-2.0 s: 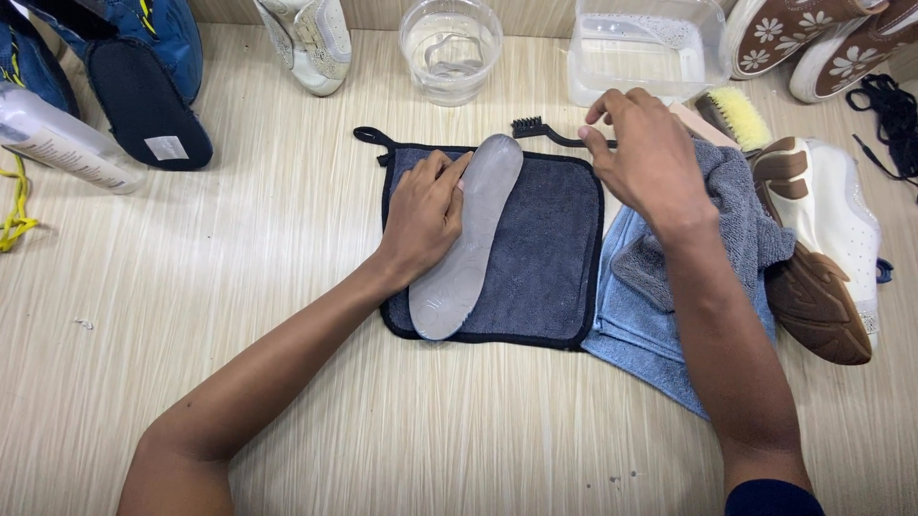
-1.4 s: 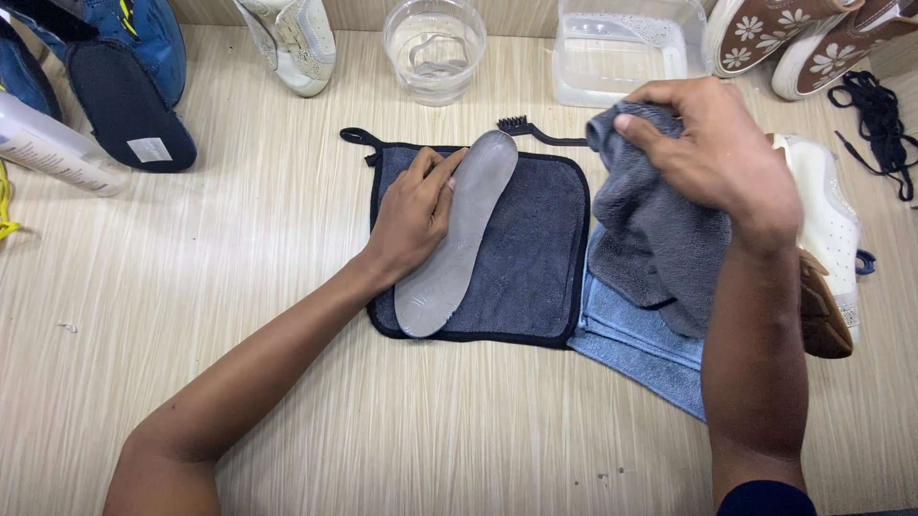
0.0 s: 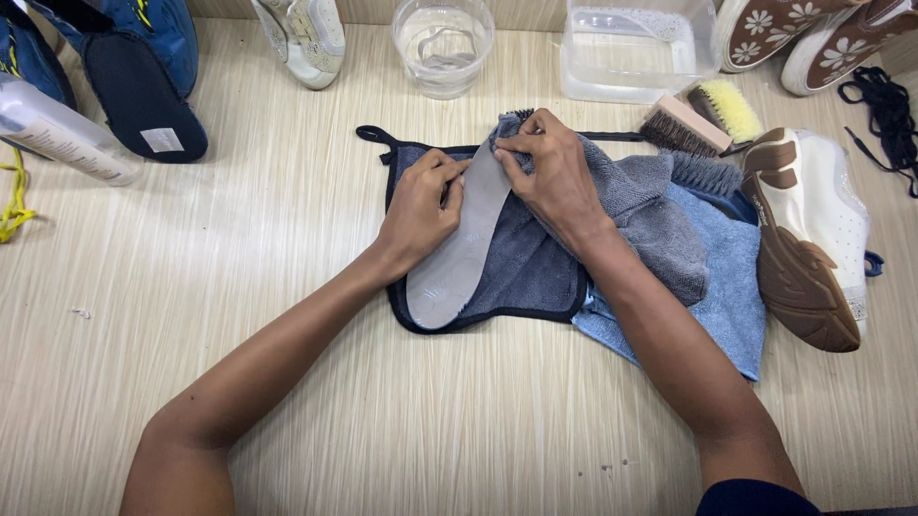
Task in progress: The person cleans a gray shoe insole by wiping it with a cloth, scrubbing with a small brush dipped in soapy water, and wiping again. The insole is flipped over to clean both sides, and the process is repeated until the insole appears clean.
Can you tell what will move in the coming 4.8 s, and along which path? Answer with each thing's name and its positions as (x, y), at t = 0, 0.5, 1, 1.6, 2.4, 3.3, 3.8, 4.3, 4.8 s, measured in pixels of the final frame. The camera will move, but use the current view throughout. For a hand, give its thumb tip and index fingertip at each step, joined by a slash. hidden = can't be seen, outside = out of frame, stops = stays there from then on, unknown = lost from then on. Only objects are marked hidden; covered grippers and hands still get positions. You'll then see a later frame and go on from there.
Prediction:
gray shoe insole: (465, 235) (453, 211) (453, 204) (453, 191) (460, 183) (516, 154) (536, 116) (526, 113) (524, 105)
gray fluffy cloth: (638, 222) (623, 210) (615, 223) (623, 220) (624, 222) (616, 223) stops
left hand: (458, 178)/(472, 162) (442, 154)/(454, 137) (440, 151)/(452, 134) (430, 145)/(441, 113) (439, 147)/(432, 94) (465, 174)/(465, 112) (457, 158)/(463, 132) (431, 130)/(439, 132) (432, 147)/(441, 106)
right hand: (501, 150)/(497, 144) (475, 180)/(472, 180) (460, 230)/(450, 230) (470, 205)/(454, 185) (538, 163)/(537, 156) (585, 117)/(588, 94) (647, 47)/(632, 46) (653, 49)/(626, 42) (618, 92)/(592, 76)

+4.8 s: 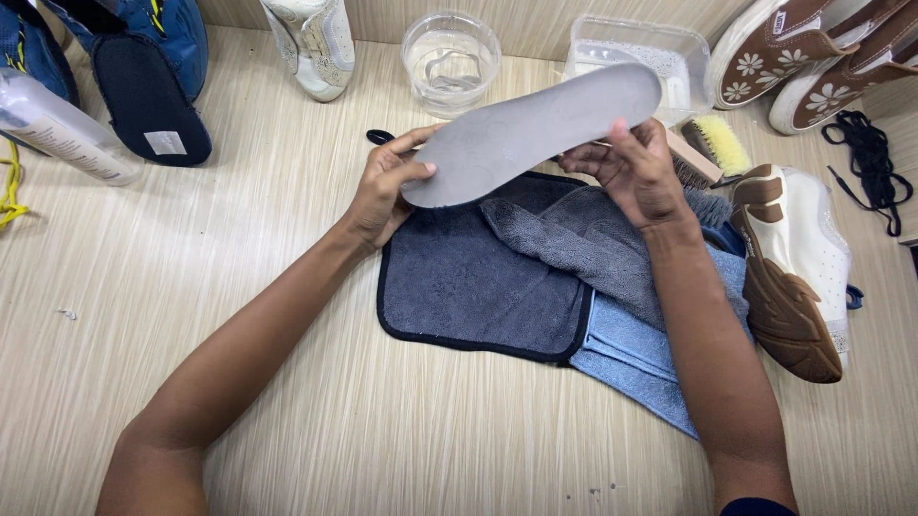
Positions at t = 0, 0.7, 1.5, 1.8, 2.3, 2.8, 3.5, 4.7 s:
gray shoe insole: (528, 132) (491, 170) (527, 181) (526, 182) (522, 183) (519, 187) (510, 191) (520, 188)
small black long-handled brush: (574, 162) (596, 119) (688, 73) (681, 80) (680, 75) (580, 135) (529, 169) (552, 150)
left hand: (437, 167)/(447, 128) (430, 140)/(419, 130) (467, 172)/(462, 144) (467, 188)/(462, 145) (480, 223)/(459, 154) (480, 219)/(460, 165) (490, 230)/(464, 173) (498, 231)/(468, 175)
right hand: (619, 125)/(594, 109) (593, 128)/(596, 121) (691, 86)/(690, 66) (685, 95)/(680, 78) (686, 93)/(680, 74) (583, 138)/(587, 144) (511, 172)/(545, 189) (530, 146)/(575, 173)

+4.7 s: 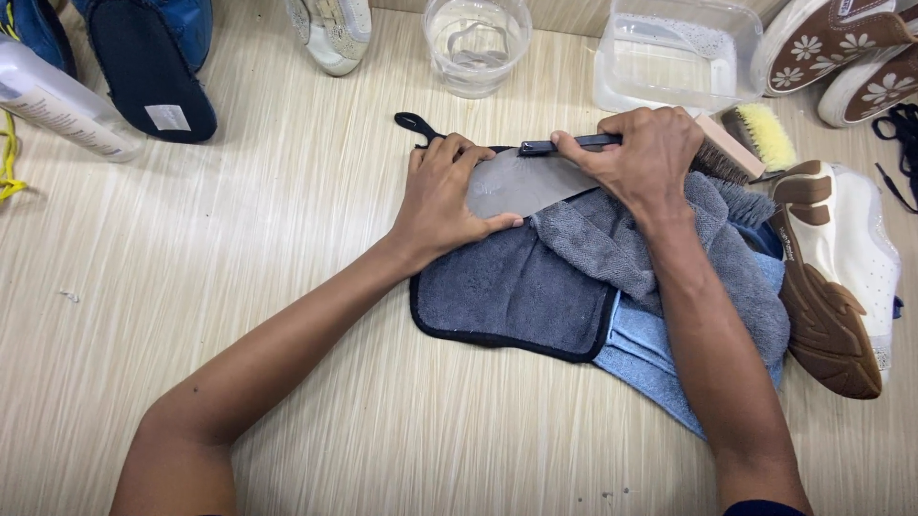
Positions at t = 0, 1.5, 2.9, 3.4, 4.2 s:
gray shoe insole: (545, 176) (543, 184) (565, 173) stops
small black long-handled brush: (591, 140) (570, 159) (728, 87) (745, 68) (565, 145)
right hand: (559, 130)/(606, 162) (527, 156)/(551, 150) (700, 62)/(695, 65) (706, 27)/(711, 45) (497, 148)/(523, 151)

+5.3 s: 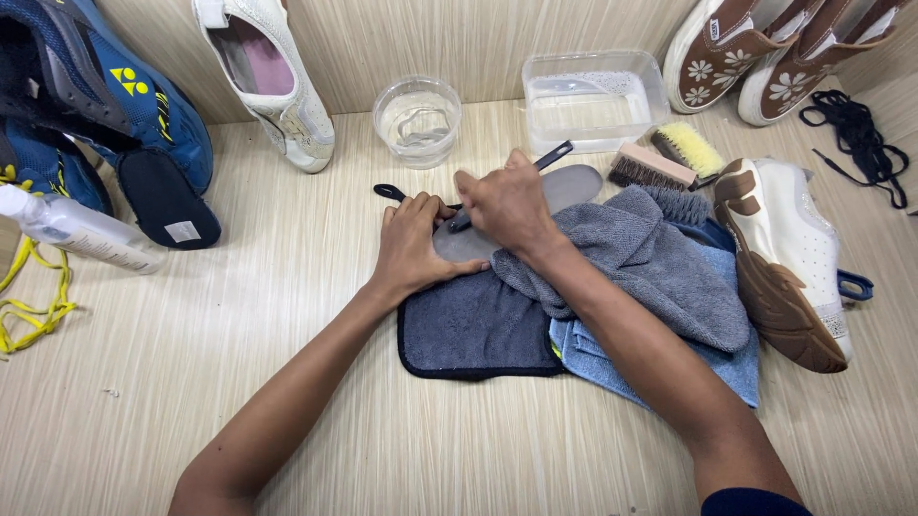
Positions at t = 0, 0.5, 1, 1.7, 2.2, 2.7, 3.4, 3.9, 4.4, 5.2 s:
gray shoe insole: (516, 212) (508, 217) (513, 213) (507, 218) (518, 214) (514, 215) (515, 214) (505, 218) (498, 223) (516, 217)
small black long-handled brush: (511, 186) (524, 173) (499, 197) (528, 172) (501, 187) (568, 94) (614, 105) (488, 201) (524, 188) (502, 212)
right hand: (468, 195)/(472, 200) (485, 176)/(487, 186) (463, 207)/(469, 215) (494, 177)/(495, 198) (470, 190)/(471, 213) (572, 108)/(554, 86) (620, 107)/(588, 91) (464, 216)/(470, 216) (496, 192)/(504, 197) (455, 218)/(473, 231)

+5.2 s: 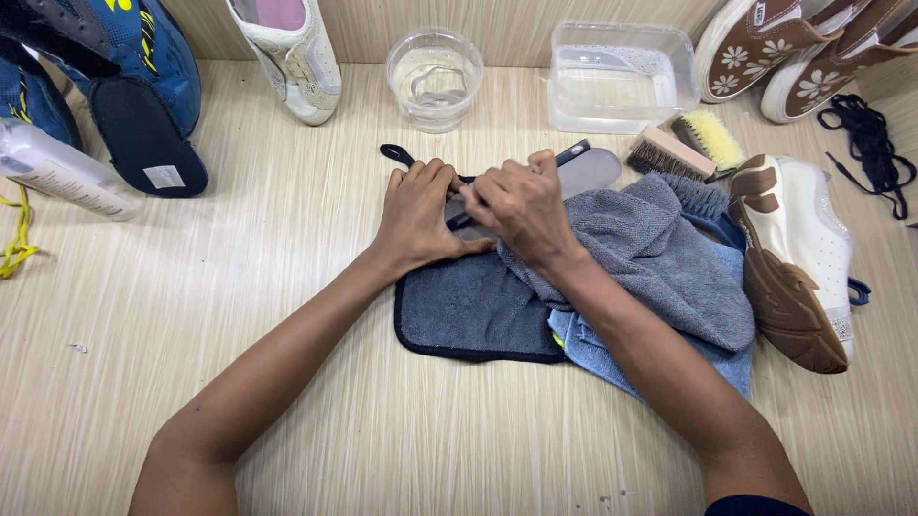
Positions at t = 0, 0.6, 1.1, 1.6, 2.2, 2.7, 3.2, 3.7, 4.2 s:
small black long-handled brush: (516, 185) (536, 163) (552, 157) (531, 171) (511, 187) (531, 168) (559, 149) (692, 62) (676, 82)
left hand: (491, 245)/(458, 195) (488, 245)/(462, 189) (493, 242)/(466, 184) (490, 242)/(467, 182) (485, 237)/(466, 178) (489, 239)/(468, 180) (488, 238)/(469, 176) (491, 231)/(445, 185) (494, 241)/(469, 168)
right hand: (466, 187)/(484, 202) (475, 171)/(489, 159) (500, 168)/(512, 167) (479, 189)/(493, 188) (459, 202)/(470, 200) (483, 172)/(499, 176) (517, 139)/(533, 148) (675, 65)/(686, 38) (667, 90)/(662, 69)

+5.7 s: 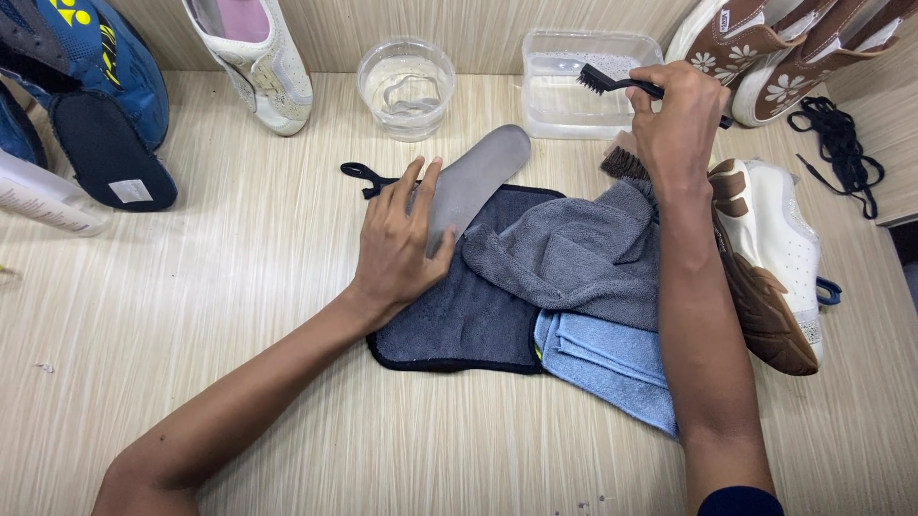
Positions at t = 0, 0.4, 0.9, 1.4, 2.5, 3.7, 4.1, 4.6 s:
gray shoe insole: (470, 183) (468, 185) (467, 215) (465, 233) (453, 243) (452, 242) (453, 239) (445, 258)
small black long-handled brush: (648, 89) (644, 85) (637, 82) (639, 92) (518, 175) (511, 191) (535, 168) (499, 199)
left hand: (451, 227)/(437, 159) (465, 232)/(429, 158) (444, 188)/(458, 211) (441, 207)/(447, 220) (432, 214)/(450, 203) (435, 208)/(450, 213) (432, 211)/(447, 217) (434, 219)/(451, 220)
right hand: (630, 92)/(631, 74) (626, 90)/(628, 73) (616, 82)/(622, 71) (613, 96)/(619, 77) (470, 181)/(497, 186) (463, 194)/(489, 200) (495, 162)/(516, 173) (451, 215)/(466, 211)

